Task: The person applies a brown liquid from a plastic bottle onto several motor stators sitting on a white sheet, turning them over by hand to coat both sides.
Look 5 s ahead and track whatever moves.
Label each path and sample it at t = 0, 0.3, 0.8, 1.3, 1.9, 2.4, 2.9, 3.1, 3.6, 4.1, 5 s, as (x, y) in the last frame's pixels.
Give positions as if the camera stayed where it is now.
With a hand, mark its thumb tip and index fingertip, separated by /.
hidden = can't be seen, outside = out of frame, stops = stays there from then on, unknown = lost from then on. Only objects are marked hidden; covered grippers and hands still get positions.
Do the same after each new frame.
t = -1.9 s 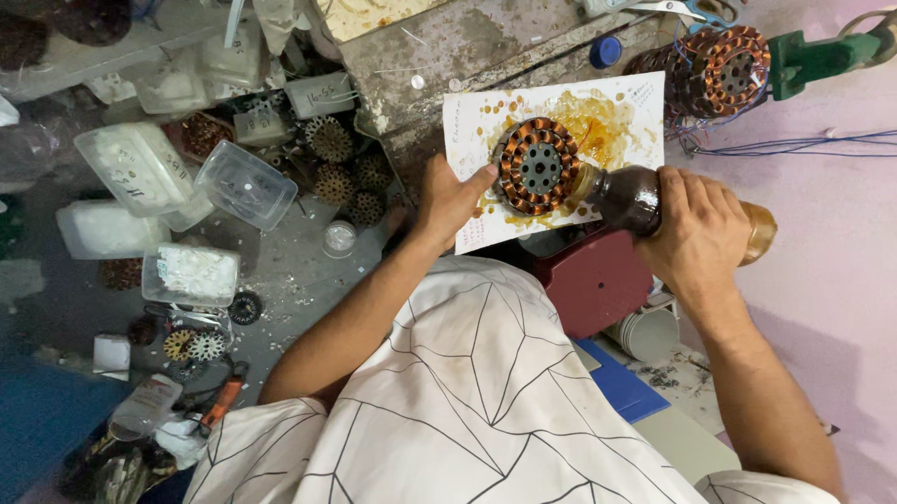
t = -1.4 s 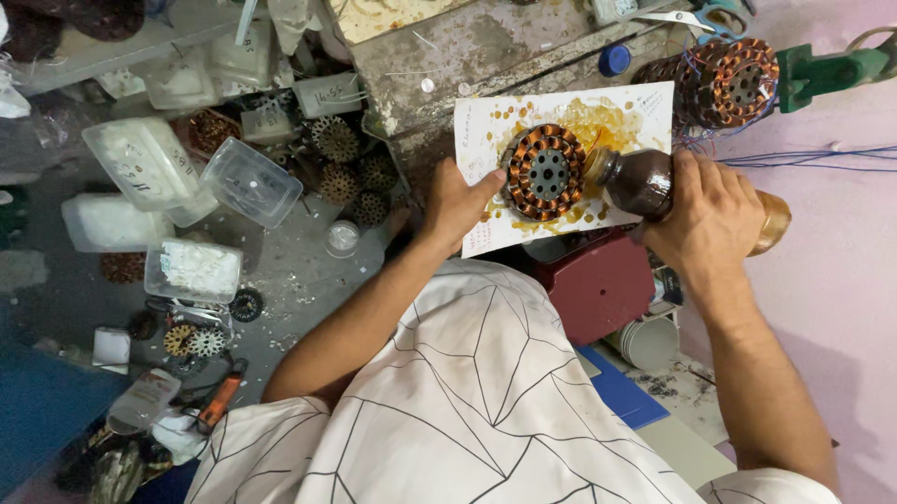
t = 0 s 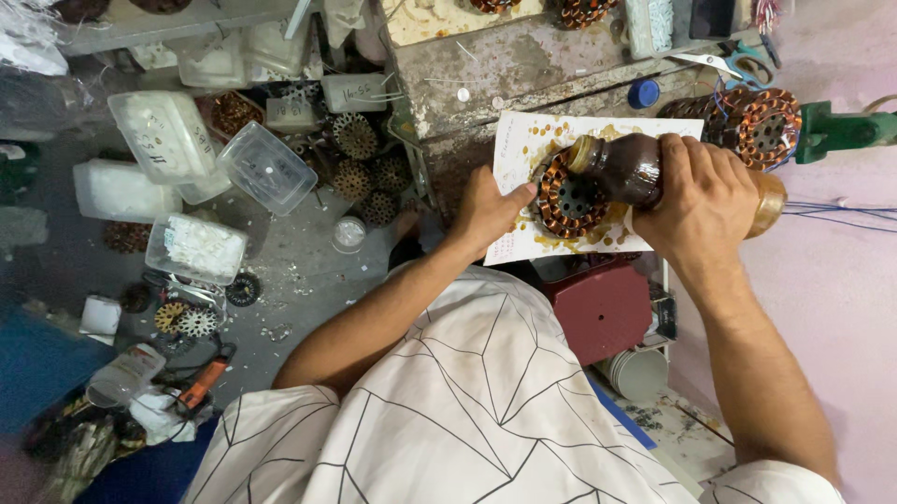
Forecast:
plastic bottle of brown liquid: (677, 181) (668, 184) (657, 198) (664, 235) (711, 234) (677, 226) (726, 269) (748, 307) (723, 341) (733, 349) (779, 316)
copper-wound motor stator: (572, 193) (569, 194) (573, 190) (577, 180) (587, 176) (587, 185) (558, 20) (531, 26) (518, 12) outside outside
copper-wound motor stator: (767, 129) (767, 129) (767, 129) (767, 129) (767, 129) (767, 129) (767, 129) (767, 129) (767, 129) (767, 129) (759, 156)
stained white sheet: (594, 186) (595, 185) (597, 182) (599, 179) (588, 164) (585, 182) stops
left hand: (533, 188)/(532, 187) (533, 187)/(531, 186) (529, 184)/(529, 179) (513, 151)/(516, 143) (552, 234)/(613, 108) (565, 229)/(643, 124) (542, 61)/(638, 1) (518, 39)/(599, 29) (505, 16)/(576, 19) (657, 79)/(740, 38) (729, 214)/(815, 107)
right hand: (654, 183)/(670, 141) (640, 187)/(660, 142) (636, 205)/(644, 156) (636, 239)/(648, 192) (658, 227)/(736, 229) (635, 220)/(710, 227) (676, 260)/(765, 256) (695, 285)/(789, 287) (680, 319)/(743, 321) (691, 333)/(753, 335) (724, 303)/(801, 299)

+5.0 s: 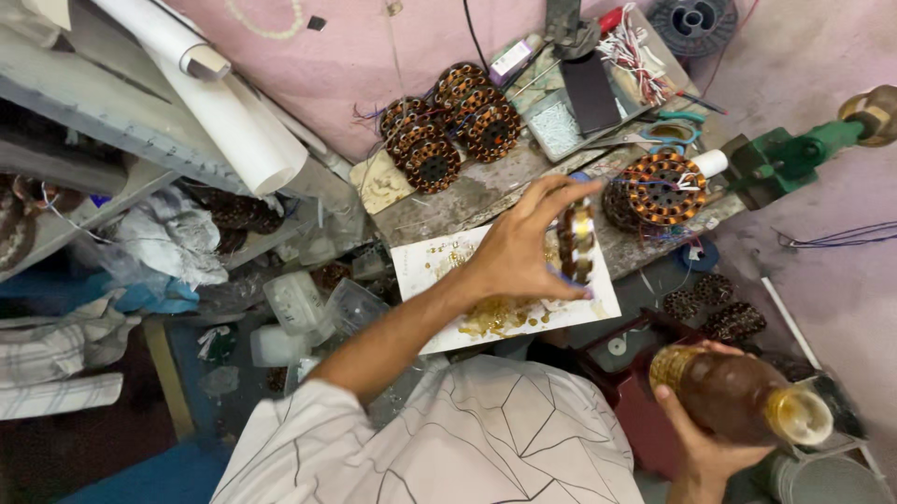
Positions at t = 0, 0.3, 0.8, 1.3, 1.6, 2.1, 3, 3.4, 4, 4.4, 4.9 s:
plastic bottle of brown liquid: (732, 395) (615, 314) (569, 304) (561, 305) (560, 308) (535, 299) (487, 285) (489, 285) (500, 275) (513, 273) (527, 282)
copper-wound motor stator: (576, 241) (498, 294) (465, 302) (484, 296) (486, 298) (478, 295) stops
left hand: (583, 297)/(590, 192) (515, 344)/(499, 259) (479, 351)/(455, 261) (426, 305)/(432, 286) (429, 304)/(438, 289) (439, 298)/(444, 278) (448, 297)/(458, 290) (447, 298)/(456, 294) (446, 298)/(454, 292) (446, 297)/(455, 290) (448, 296)/(455, 281)
right hand: (659, 387)/(756, 369) (564, 327)/(619, 285) (524, 319)/(574, 281) (523, 320)/(576, 282) (519, 324)/(560, 282) (504, 324)/(538, 275) (484, 297)/(460, 257) (491, 291)/(463, 261) (500, 276)/(472, 243) (513, 277)/(485, 243) (522, 286)/(500, 251)

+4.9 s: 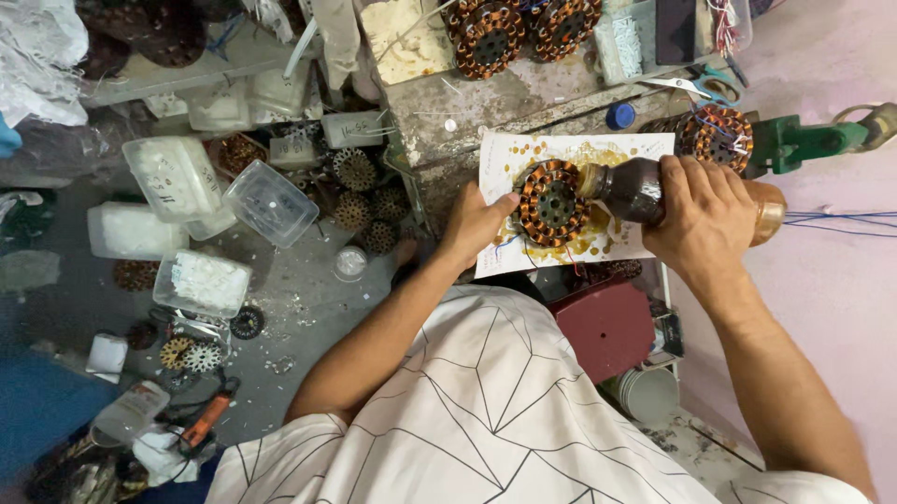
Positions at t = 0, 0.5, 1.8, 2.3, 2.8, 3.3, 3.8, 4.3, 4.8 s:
plastic bottle of brown liquid: (681, 197) (684, 221) (653, 234) (645, 212) (649, 192) (643, 185) (671, 169) (687, 183) (693, 206)
left hand: (518, 197)/(522, 181) (518, 196)/(521, 179) (523, 196)/(526, 185) (521, 195)/(522, 186) (518, 194)/(514, 194) (489, 166)/(495, 164) (490, 166)/(509, 187) (492, 165)/(509, 175) (492, 163)/(499, 173)
right hand: (659, 201)/(665, 157) (664, 232)/(668, 183) (628, 244)/(633, 195) (625, 220)/(623, 171) (617, 208)/(632, 156) (613, 196)/(617, 145) (631, 179)/(644, 132) (663, 183)/(668, 147) (673, 212)/(677, 175)

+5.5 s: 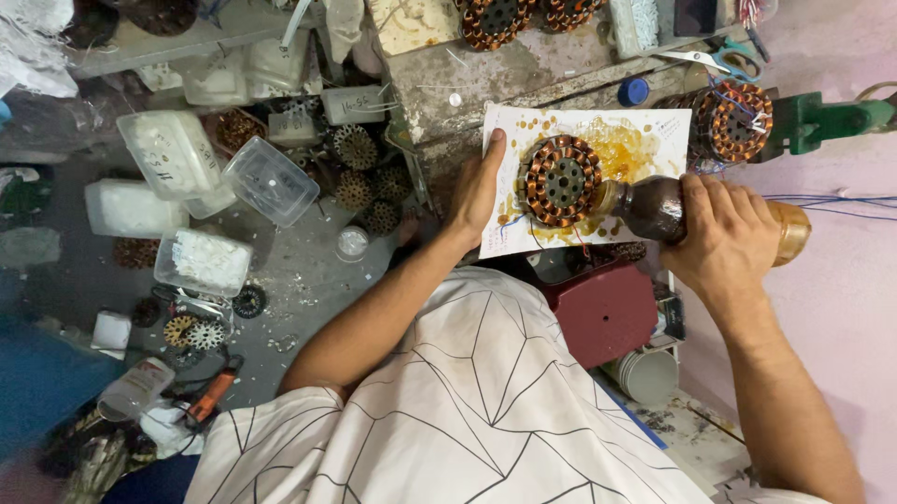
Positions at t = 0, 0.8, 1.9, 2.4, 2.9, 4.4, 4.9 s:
plastic bottle of brown liquid: (704, 216) (682, 231) (637, 198) (648, 174) (682, 165) (749, 262) (740, 361)
copper-wound motor stator: (563, 181) (564, 180) (570, 181) (563, 185) (556, 184) (509, 51) (468, 37)
stained white sheet: (586, 178) (586, 176) (587, 177) (583, 179) (589, 183) (655, 206) (655, 206)
left hand: (495, 139)/(497, 140) (499, 136)/(513, 155) (502, 138)/(515, 175) (497, 137)/(515, 164) (496, 141)/(489, 189) (559, 106)/(666, 5) (498, 62)/(574, 51)
right hand: (672, 221)/(691, 178) (650, 241)/(659, 194) (621, 210)/(625, 158) (606, 196)/(633, 133) (636, 175)/(680, 127) (693, 251)/(778, 250) (687, 338)/(767, 357)

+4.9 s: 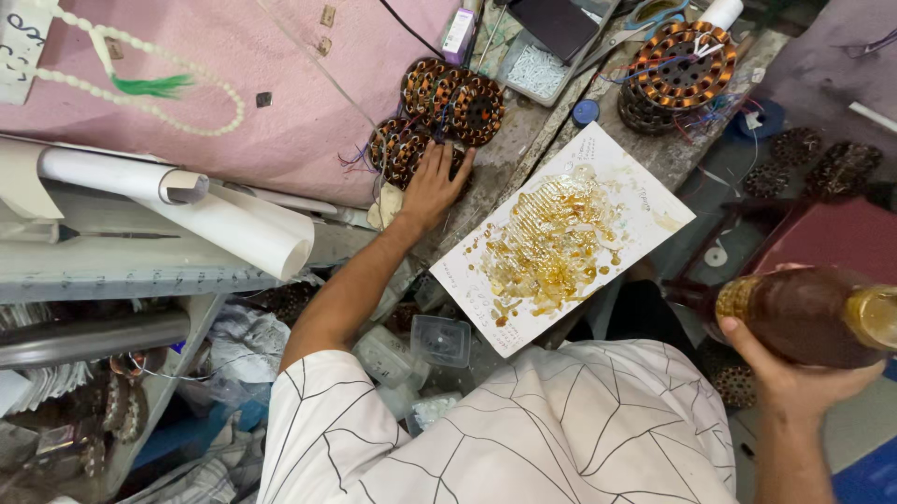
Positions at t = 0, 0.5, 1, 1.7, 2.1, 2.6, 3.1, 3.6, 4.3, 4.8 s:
plastic bottle of brown liquid: (813, 316) (845, 332) (891, 308) (869, 232) (764, 194) (706, 194) (722, 193) (691, 210) (545, 216) (515, 245)
copper-wound motor stator: (440, 167) (437, 167) (416, 186) stops
copper-wound motor stator: (685, 64) (685, 64) (662, 80) (639, 56) (514, 213) (502, 255) (496, 251) (485, 267) (491, 267) (485, 275)
stained white sheet: (561, 238) (561, 238) (561, 238) (561, 238) (561, 238) (561, 238) (561, 238) (561, 238) (469, 280) (476, 277)
left hand: (437, 191)/(470, 147) (444, 193)/(473, 150) (640, 135)/(697, 41) (633, 119)/(650, 16) (561, 250)/(470, 186) (537, 287)/(458, 232) (531, 284)/(452, 228) (500, 308)/(418, 255) (408, 310)/(426, 290) (425, 306)/(439, 287)
right hand: (728, 319)/(846, 295) (765, 332)/(868, 319) (804, 313)/outside (795, 253)/(823, 222) (707, 226)/(781, 162) (659, 229)/(711, 166) (675, 226)/(733, 169) (648, 248)/(703, 187) (518, 252)/(557, 183) (493, 276)/(514, 216)

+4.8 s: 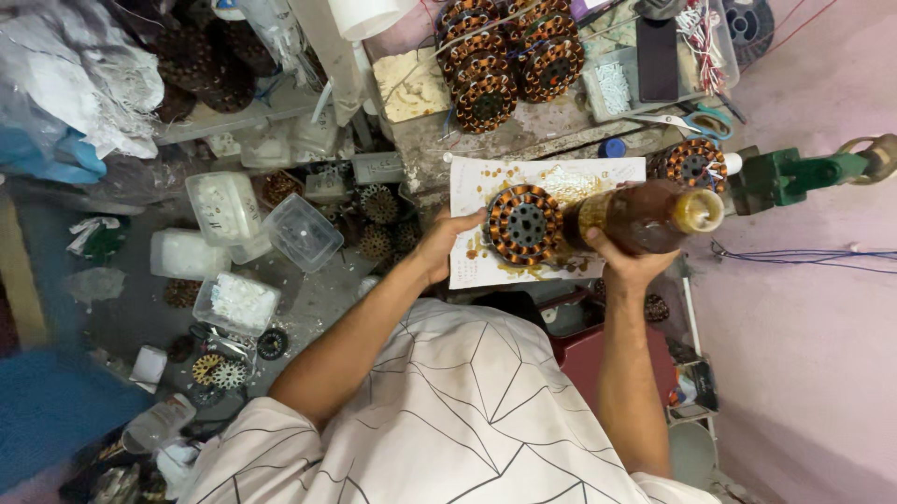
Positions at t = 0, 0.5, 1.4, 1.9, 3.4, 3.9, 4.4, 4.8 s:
plastic bottle of brown liquid: (642, 217) (615, 205) (614, 199) (629, 213) (640, 252) (625, 257) (614, 251) (608, 239)
stained white sheet: (549, 220) (567, 218) (573, 216) (570, 218) stops
left hand: (481, 212)/(495, 205) (494, 223)/(500, 214) (494, 225)/(500, 209) stops
right hand: (594, 229)/(659, 194) (587, 217)/(593, 170) (600, 206)/(591, 168) (616, 215)/(611, 180) (622, 269)/(620, 219) (604, 269)/(606, 220) (606, 270)/(596, 216) (599, 254)/(588, 202)

